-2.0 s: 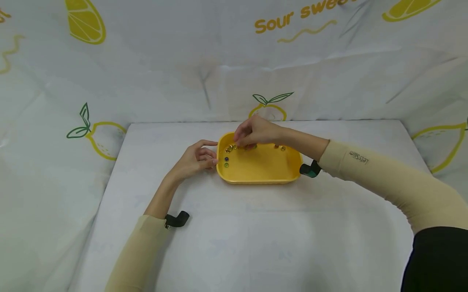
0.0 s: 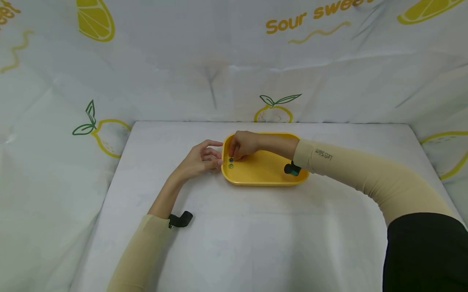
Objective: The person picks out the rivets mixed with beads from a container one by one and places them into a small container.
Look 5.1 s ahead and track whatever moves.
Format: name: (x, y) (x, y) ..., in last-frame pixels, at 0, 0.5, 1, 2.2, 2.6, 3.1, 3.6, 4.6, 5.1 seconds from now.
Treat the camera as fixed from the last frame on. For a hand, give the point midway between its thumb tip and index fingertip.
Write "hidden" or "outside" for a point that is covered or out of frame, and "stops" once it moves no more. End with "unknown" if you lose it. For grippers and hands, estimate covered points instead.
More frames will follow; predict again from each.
small metal rivet: hidden hidden hidden (262, 144) (285, 138) (316, 137) (322, 141) hidden hidden
right hand: (238, 158) (240, 160) (240, 162) (269, 145) (293, 138) (324, 137) (330, 141) (323, 135) (309, 133)

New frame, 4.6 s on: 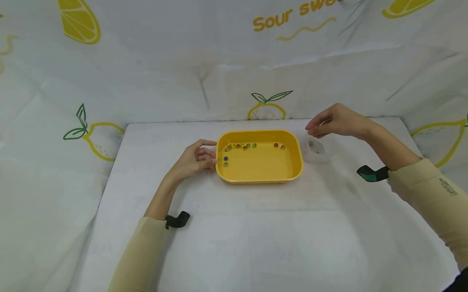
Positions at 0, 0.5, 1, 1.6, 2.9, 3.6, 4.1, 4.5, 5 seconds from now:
right hand: (315, 131) (301, 129) (285, 129) (261, 130) (232, 150) (232, 155) (234, 156) (234, 159) (238, 159)

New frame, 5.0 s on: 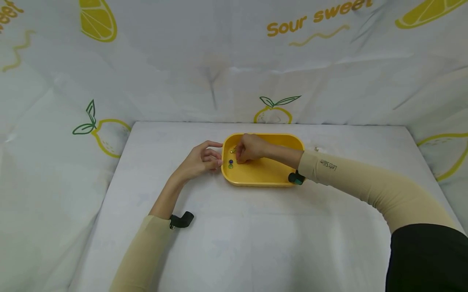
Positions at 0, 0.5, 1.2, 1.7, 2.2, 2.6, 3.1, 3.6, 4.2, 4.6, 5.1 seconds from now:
small metal rivet: hidden hidden hidden hidden (232, 164) (239, 156) (250, 149) (274, 143) (313, 137) (323, 143) (325, 144)
right hand: (243, 161) (244, 162) (243, 164) (245, 164) (239, 163) (244, 156) (258, 150) (281, 144) (322, 139) (330, 145) (333, 146)

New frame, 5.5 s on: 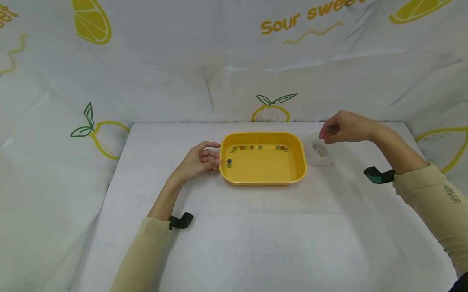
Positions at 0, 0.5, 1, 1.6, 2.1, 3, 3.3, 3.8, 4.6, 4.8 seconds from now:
right hand: (329, 141) (317, 137) (298, 133) (270, 131) (251, 139) (236, 152) (236, 153) (234, 159) stops

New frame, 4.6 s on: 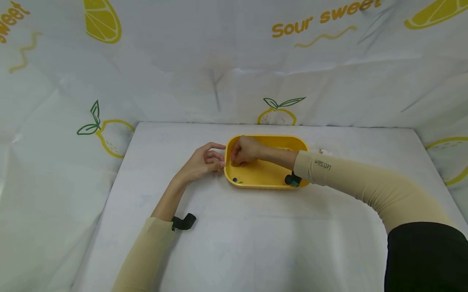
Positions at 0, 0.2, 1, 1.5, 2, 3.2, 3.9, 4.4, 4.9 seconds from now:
small metal rivet: hidden hidden (235, 159) (243, 151) (264, 141) (329, 143) hidden hidden hidden
right hand: (239, 164) (238, 164) (241, 160) (250, 150) (271, 141) (337, 142) (333, 140) (316, 133) (291, 134)

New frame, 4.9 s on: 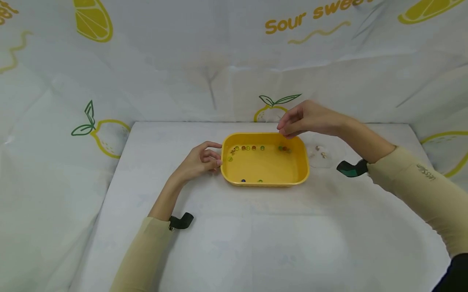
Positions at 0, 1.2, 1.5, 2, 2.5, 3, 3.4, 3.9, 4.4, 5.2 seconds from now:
right hand: (287, 131) (251, 143) (244, 148) (239, 154) (238, 156) (238, 155) (241, 156) (243, 155) (243, 154) (234, 156)

